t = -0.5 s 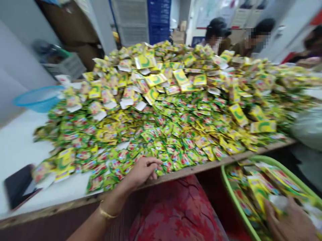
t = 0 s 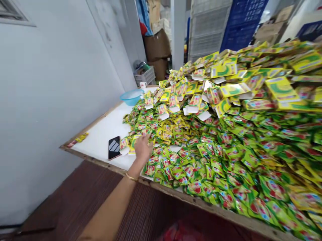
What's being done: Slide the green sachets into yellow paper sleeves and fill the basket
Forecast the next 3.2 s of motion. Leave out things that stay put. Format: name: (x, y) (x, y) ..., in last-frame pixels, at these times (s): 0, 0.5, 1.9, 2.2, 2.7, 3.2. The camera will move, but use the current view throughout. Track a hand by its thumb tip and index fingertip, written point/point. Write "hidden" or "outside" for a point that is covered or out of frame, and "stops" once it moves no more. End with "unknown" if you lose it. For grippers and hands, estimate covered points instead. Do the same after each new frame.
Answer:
yellow paper sleeve: (135, 143) (165, 153) (196, 174) (195, 173) (197, 177) (197, 179)
green sachet: hidden hidden (181, 154) (184, 149) (188, 161) (192, 165)
left hand: (152, 143)/(151, 137) (168, 158)/(168, 159) (188, 156)/(185, 152) (187, 152)/(187, 141) (191, 160)/(194, 156) (192, 167)/(198, 167)

